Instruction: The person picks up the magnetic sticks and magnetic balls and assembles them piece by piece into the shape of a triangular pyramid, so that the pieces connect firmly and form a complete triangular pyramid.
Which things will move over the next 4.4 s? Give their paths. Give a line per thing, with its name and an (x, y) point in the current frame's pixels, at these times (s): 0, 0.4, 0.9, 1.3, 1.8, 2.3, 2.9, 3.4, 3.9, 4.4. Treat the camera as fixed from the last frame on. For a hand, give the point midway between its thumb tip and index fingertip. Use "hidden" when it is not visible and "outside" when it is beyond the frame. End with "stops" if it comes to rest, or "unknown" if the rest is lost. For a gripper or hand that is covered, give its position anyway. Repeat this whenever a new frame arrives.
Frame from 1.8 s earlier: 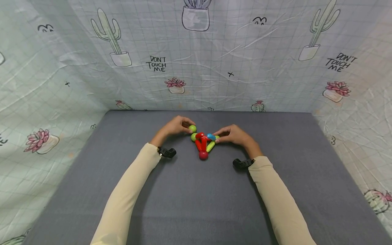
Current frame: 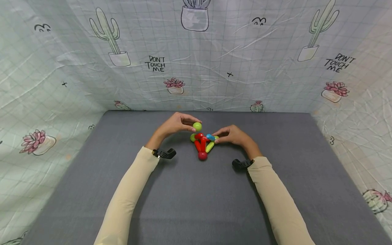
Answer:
lime green magnetic ball: (197, 127) (199, 127) (202, 128) (204, 131) (205, 134) (204, 133) (204, 133) (204, 132) stops
left hand: (197, 127) (199, 128) (201, 129) (204, 132) (205, 134) (204, 134) (197, 135) (196, 143) (194, 144) (193, 146)

